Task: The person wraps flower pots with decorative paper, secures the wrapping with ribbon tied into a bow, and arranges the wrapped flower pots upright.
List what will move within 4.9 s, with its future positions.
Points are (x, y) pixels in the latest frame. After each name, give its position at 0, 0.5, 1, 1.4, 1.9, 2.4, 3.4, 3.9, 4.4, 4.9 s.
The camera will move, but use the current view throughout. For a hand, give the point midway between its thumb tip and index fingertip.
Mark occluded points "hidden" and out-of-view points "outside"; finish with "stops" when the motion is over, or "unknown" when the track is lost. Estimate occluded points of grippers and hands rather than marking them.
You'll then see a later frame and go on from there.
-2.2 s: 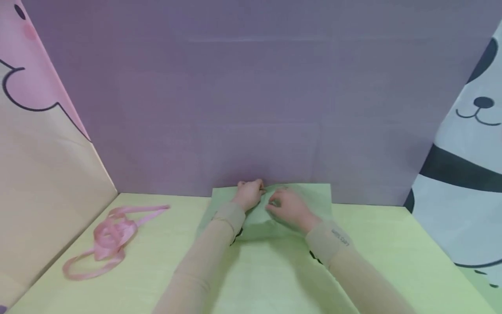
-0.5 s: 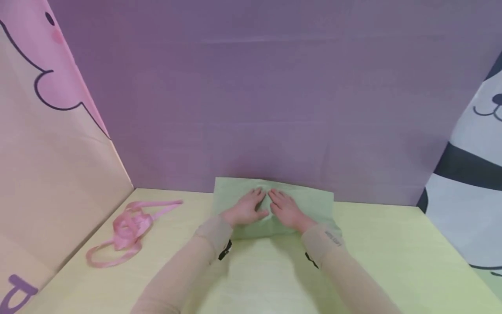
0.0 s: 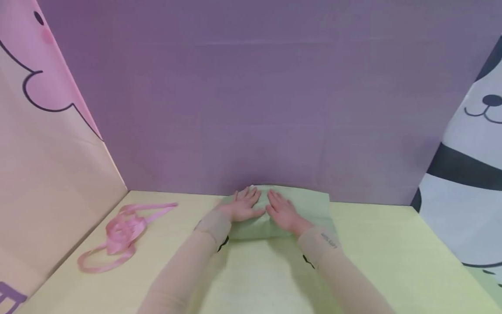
left hand: (264, 199) (264, 201) (262, 202) (261, 204) (258, 206) (224, 205) (217, 217) (221, 217) (222, 214) (222, 213)

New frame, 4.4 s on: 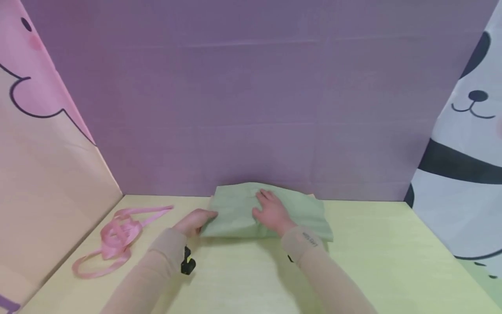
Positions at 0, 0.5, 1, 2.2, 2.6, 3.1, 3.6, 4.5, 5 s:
flower pot wrapped in green paper: (264, 212) (264, 212) (265, 211) (269, 212) (273, 212) (279, 211) (281, 215) (275, 212) (276, 213)
left hand: (217, 216) (217, 214) (216, 210) (222, 201) (229, 195) (250, 190) (261, 190) (267, 203) (275, 205)
right hand: (257, 200) (256, 199) (256, 200) (253, 205) (252, 205) (255, 203) (262, 187) (268, 180) (272, 182)

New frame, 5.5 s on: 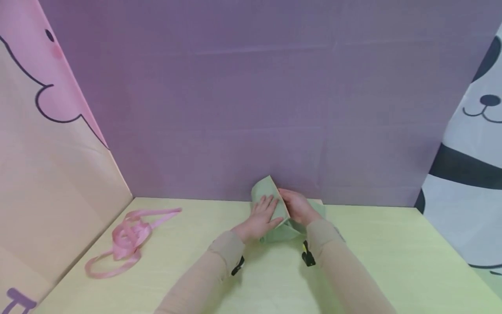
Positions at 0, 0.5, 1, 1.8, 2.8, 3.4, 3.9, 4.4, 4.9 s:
left hand: (280, 208) (282, 213) (283, 213) (279, 206) (283, 218) stops
right hand: (277, 191) (281, 198) (286, 212) (288, 223) (315, 208) (319, 219) (317, 221) (316, 216) (319, 213)

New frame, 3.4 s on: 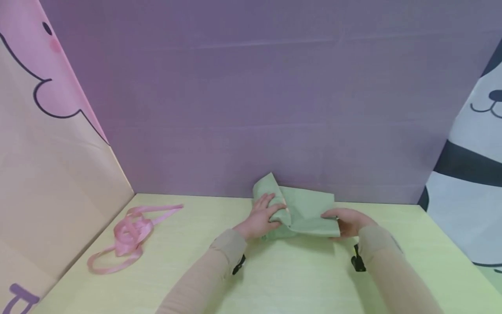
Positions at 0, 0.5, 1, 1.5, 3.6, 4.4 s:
right hand: (322, 217) (319, 218) (319, 213) (321, 211) (309, 198) (322, 204)

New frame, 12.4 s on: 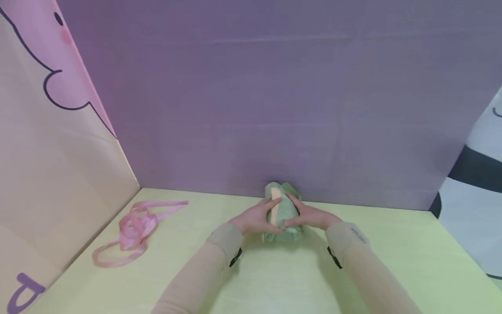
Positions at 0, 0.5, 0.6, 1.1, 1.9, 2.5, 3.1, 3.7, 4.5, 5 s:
flower pot wrapped in green paper: (282, 213) (283, 213) (283, 213) (283, 213) (283, 212) (282, 211) (280, 229) (283, 243) stops
left hand: (282, 213) (284, 215) (285, 215) (285, 203) (276, 207) (280, 214) (280, 229) (283, 242) stops
right hand: (286, 206) (286, 208) (286, 208) (286, 208) (286, 207) (287, 209) (284, 224) (287, 236) stops

